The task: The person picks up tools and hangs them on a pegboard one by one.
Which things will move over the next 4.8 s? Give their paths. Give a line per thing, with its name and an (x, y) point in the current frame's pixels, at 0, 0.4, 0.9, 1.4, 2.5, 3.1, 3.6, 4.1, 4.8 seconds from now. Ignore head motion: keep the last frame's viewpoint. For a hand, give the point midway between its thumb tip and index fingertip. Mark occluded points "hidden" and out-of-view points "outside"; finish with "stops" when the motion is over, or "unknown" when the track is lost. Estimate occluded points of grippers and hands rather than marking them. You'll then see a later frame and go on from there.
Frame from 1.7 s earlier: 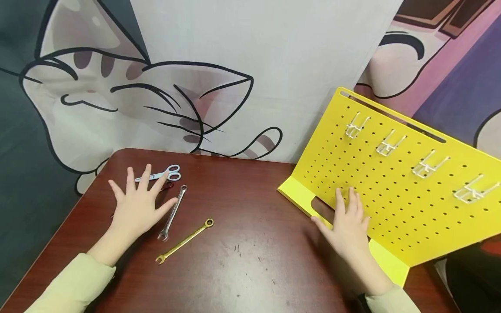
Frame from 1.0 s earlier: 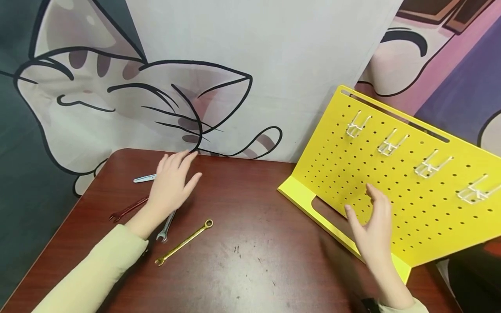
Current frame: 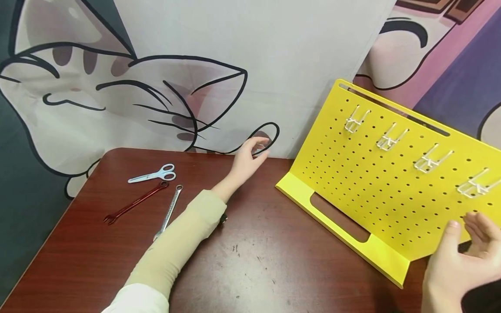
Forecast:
yellow pegboard: (384, 177) (384, 177) (384, 177) (384, 178) (368, 173) (341, 163) (318, 155) (301, 152) (280, 147)
left hand: (268, 146) (287, 145) (304, 145) (306, 148) (287, 145) (261, 144) (241, 143) (225, 146) (202, 149)
right hand: (472, 218) (495, 238) (478, 239) (460, 237) (440, 221) (409, 201) (385, 184) (369, 172) (345, 159)

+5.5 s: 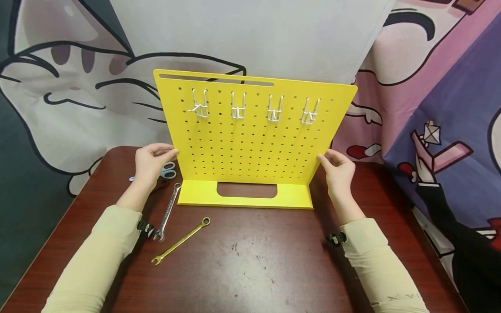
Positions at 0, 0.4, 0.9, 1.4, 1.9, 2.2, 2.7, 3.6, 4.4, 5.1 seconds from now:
left hand: (176, 149) (175, 149) (174, 150) (174, 150) (174, 150) (174, 150) (174, 150) (149, 163) (147, 172) (147, 174)
right hand: (321, 153) (322, 152) (341, 130) (358, 86) (332, 84) (326, 87) stops

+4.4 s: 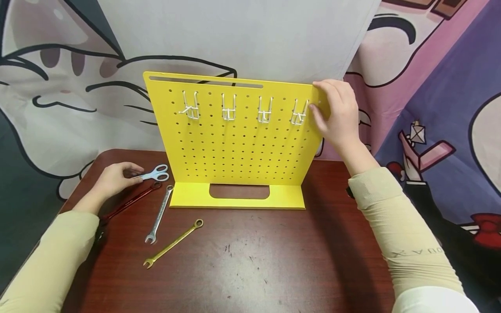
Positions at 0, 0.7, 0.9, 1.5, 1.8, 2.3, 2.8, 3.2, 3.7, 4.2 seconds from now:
light blue scissors: (149, 176) (150, 174) (149, 173) (141, 173) (136, 167) (137, 151) (155, 137) (168, 130) (179, 127) (183, 126)
left hand: (139, 175) (139, 177) (139, 178) (131, 180) (126, 173) (130, 158) (152, 145) (166, 139) (177, 137) (182, 137)

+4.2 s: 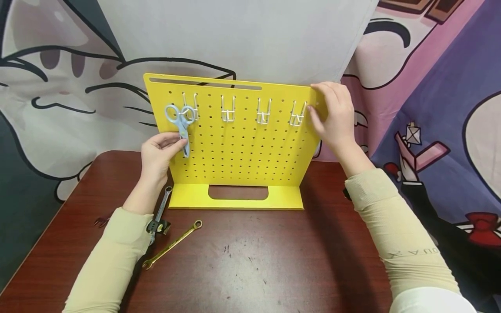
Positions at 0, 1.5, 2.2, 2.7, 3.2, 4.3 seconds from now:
dark red wrench: (103, 221) (103, 221) (139, 201) (137, 200) (137, 201) (147, 185)
left hand: (182, 138) (136, 185) (137, 196) (138, 197) (138, 199) (149, 176)

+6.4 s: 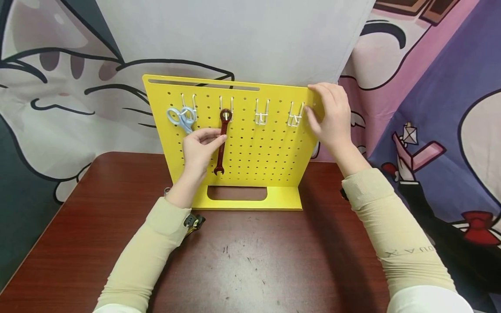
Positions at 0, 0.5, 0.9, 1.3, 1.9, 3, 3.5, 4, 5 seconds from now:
silver wrench: (168, 190) (168, 190) (168, 190) (168, 190) (168, 190) (159, 216) (155, 214) (151, 216) (165, 201)
left hand: (222, 133) (220, 133) (210, 147) (193, 169) (164, 195) (159, 214) (154, 212) (153, 214) (166, 198)

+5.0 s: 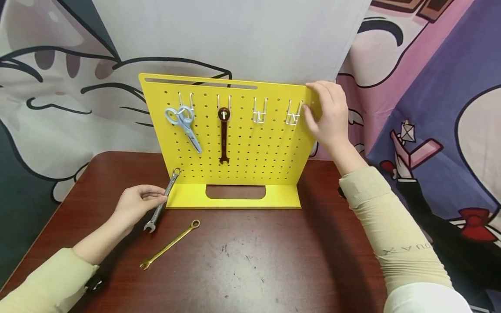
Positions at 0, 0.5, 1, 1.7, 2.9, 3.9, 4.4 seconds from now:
silver wrench: (163, 200) (187, 187) (227, 168) (251, 149) (256, 140) (255, 136) (255, 136)
left hand: (164, 197) (188, 183) (226, 167) (250, 147) (254, 140) (240, 159) (220, 192)

